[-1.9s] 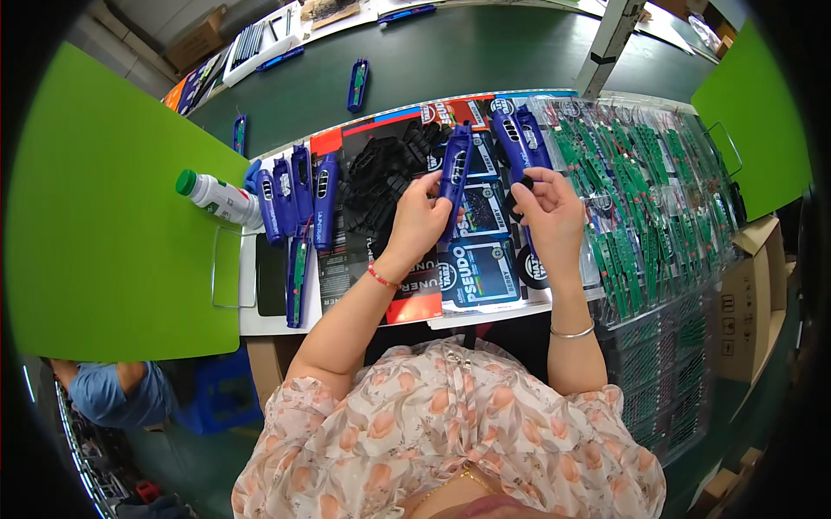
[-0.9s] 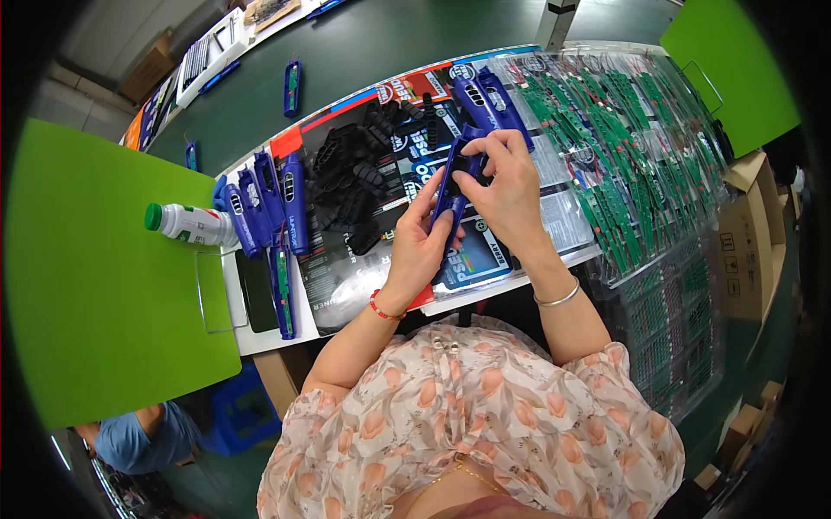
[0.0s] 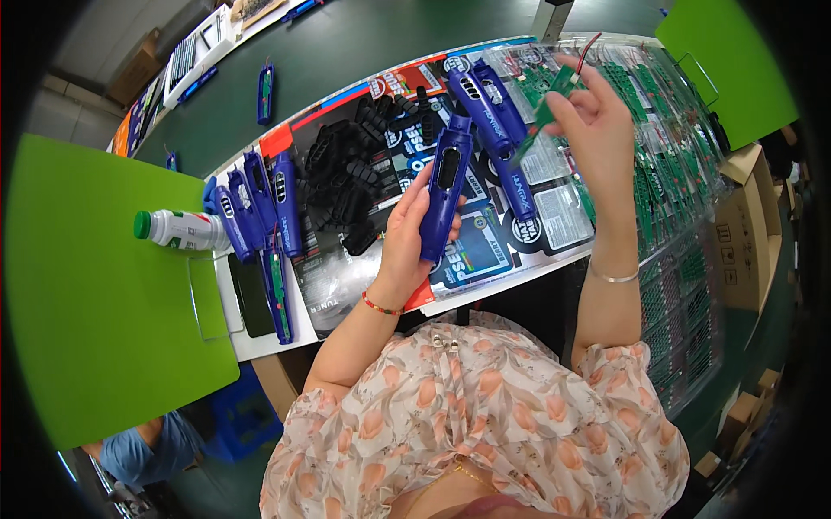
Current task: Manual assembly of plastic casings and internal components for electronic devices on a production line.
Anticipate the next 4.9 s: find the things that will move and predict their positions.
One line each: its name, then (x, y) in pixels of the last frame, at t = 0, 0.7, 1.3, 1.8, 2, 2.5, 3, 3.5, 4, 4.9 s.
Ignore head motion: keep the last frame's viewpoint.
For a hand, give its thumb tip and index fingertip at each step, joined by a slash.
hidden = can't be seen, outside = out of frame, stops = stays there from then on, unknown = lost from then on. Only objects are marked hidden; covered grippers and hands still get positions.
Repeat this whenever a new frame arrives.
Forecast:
blue plastic casing: (445, 187) (439, 183) (433, 195) (437, 198) (443, 182) (328, 82) (315, 57) stops
blue plastic casing: (475, 108) (475, 108) (475, 108) (475, 108) (475, 108) (475, 108) (475, 108) (489, 108) (433, 121) (458, 201)
black button insert: hidden hidden hidden hidden hidden hidden (430, 117) (491, 160) (537, 145) (464, 179)
green circuit board with wires: (547, 110) (449, 190) (436, 200) (436, 196) (439, 175) (328, 72) (315, 52) (310, 59) stops
left hand: (424, 189)/(433, 163) (424, 190)/(434, 159) (425, 189)/(434, 159) (427, 194)/(435, 165) (443, 196)/(435, 163) (328, 85)/(319, 72) (309, 62)/(304, 60) (492, 96)/(472, 77) (428, 127)/(417, 98) (441, 201)/(447, 170)
right hand: (555, 95)/(558, 66) (483, 160)/(486, 137) (465, 166)/(469, 145) (462, 168)/(463, 146) (455, 173)/(477, 122) (467, 145)/(467, 132) (433, 148)/(432, 141) (493, 171)/(493, 145) (523, 153)/(537, 129) (468, 182)/(477, 162)

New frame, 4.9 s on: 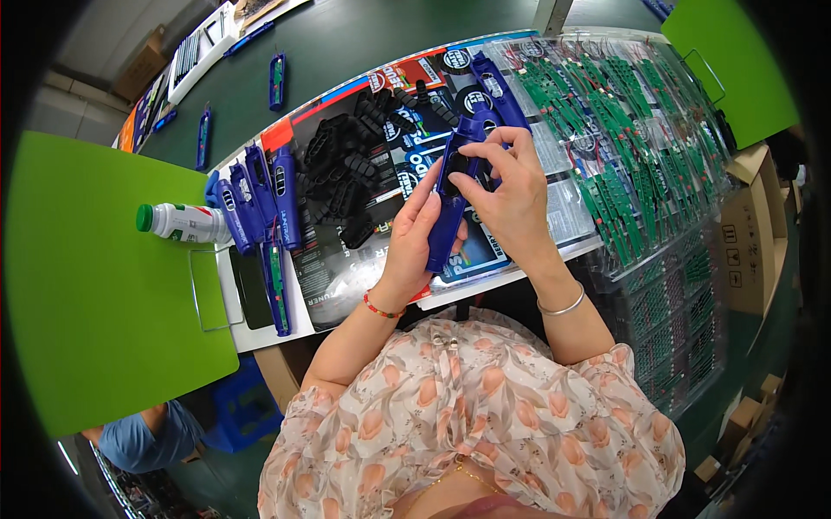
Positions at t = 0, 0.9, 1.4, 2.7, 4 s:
blue plastic casing: (452, 195) (445, 190) (443, 192) (428, 197) (436, 205)
green circuit board with wires: hidden (600, 109) (524, 130) (429, 209) (432, 194)
left hand: (435, 195)/(442, 164) (424, 188)/(433, 159) (419, 187)/(437, 160) (412, 188)/(429, 158) (434, 200)/(435, 171)
right hand: (462, 176)/(470, 156) (601, 113)/(603, 103) (554, 112)/(566, 80) (463, 181)/(466, 149) (455, 184)/(455, 150)

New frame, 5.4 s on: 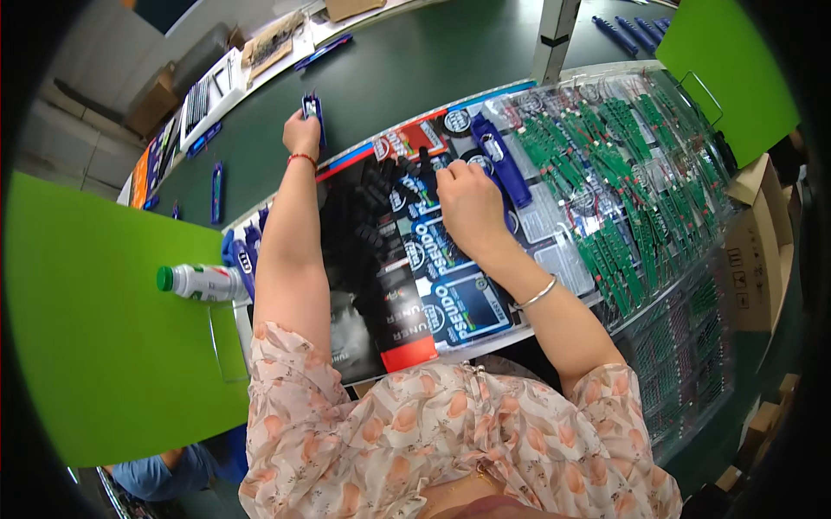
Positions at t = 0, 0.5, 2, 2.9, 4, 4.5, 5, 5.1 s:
blue plastic casing: (313, 123) (244, 198) stops
blue plastic casing: (500, 160) (500, 160) (463, 276) (459, 273) (443, 276) (442, 288) stops
black button insert: (430, 175) (524, 184) (473, 254) (460, 249) (456, 241) hidden hidden hidden
green circuit board with wires: (312, 114) (244, 198) stops
green circuit board with wires: hidden hidden hidden (606, 170) (431, 325) (431, 315) (429, 312) (436, 295)
left hand: (312, 116)/(308, 109) (438, 123)/(428, 112) (473, 282)/(456, 221) (443, 259)/(450, 224) (427, 254)/(443, 223) (432, 258)/(449, 231) (435, 263)/(447, 233) (444, 270)/(444, 232)
right hand: (449, 190)/(449, 187) (517, 188)/(513, 167) (477, 256)/(483, 233) (610, 149)/(606, 140) (479, 255)/(478, 231) (471, 248)/(468, 228) (469, 253)/(466, 228) (463, 255)/(468, 222)

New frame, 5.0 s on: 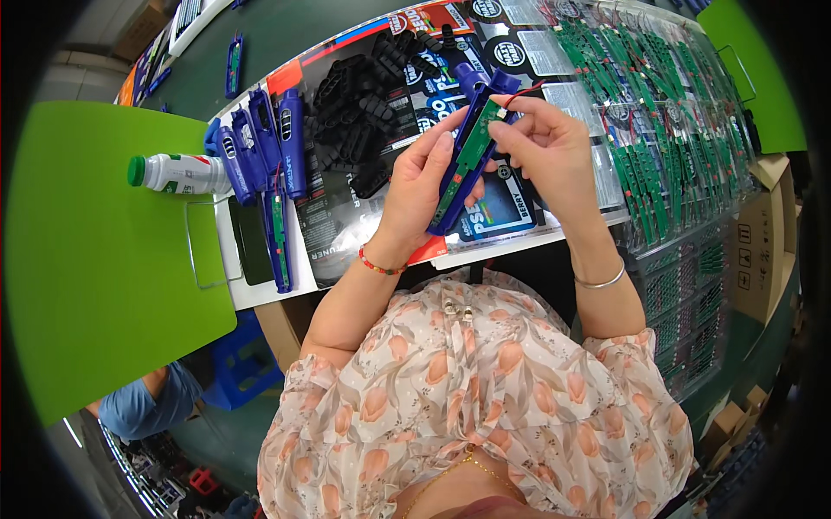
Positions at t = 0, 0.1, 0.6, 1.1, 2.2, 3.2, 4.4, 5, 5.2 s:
blue plastic casing: (467, 156) (471, 153) (380, 41) (338, 0) (257, 43) stops
blue plastic casing: (469, 82) (469, 82) (469, 82) (469, 82) (479, 100) (495, 147) (470, 134) (469, 135) (466, 140)
black button insert: hidden hidden hidden (451, 38) (543, 95) (505, 124) (472, 111) stops
green circuit board with wires: (469, 156) (474, 141) (380, 28) outside (257, 43) stops
green circuit board with wires: hidden hidden hidden hidden hidden hidden (534, 118) (482, 151) (475, 150)
left hand: (452, 137)/(466, 109) (463, 147)/(462, 108) (380, 57)/(369, 30) (331, 2)/outside (509, 154)/(495, 140) (482, 164)/(477, 122) (448, 138)/(454, 103) stops
right hand: (495, 128)/(492, 102) (487, 131)/(493, 96) (520, 105)/(525, 85) (465, 52)/(463, 48) (559, 99)/(557, 84) (501, 134)/(509, 107) (569, 90)/(570, 53) (506, 127)/(501, 91) (500, 126)/(494, 94)

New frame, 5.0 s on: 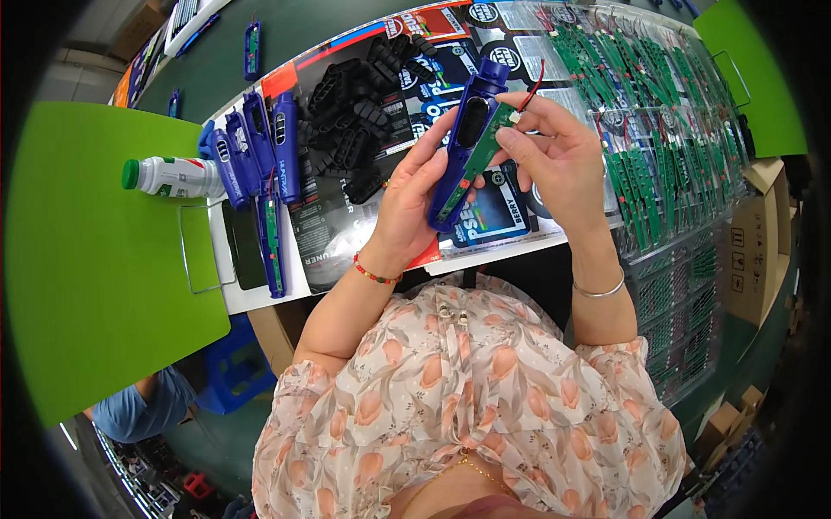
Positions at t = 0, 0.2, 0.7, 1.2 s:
blue plastic casing: (465, 143) (462, 147) (463, 165) (434, 140)
green circuit board with wires: (478, 158) (471, 157) (463, 150) (433, 129)
left hand: (444, 151)/(454, 111) (443, 149)/(452, 112) (460, 167)/(455, 126) (431, 145)/(418, 106)
right hand: (502, 135)/(498, 98) (496, 133)/(491, 101) (479, 144)/(478, 105) (467, 118)/(492, 65)

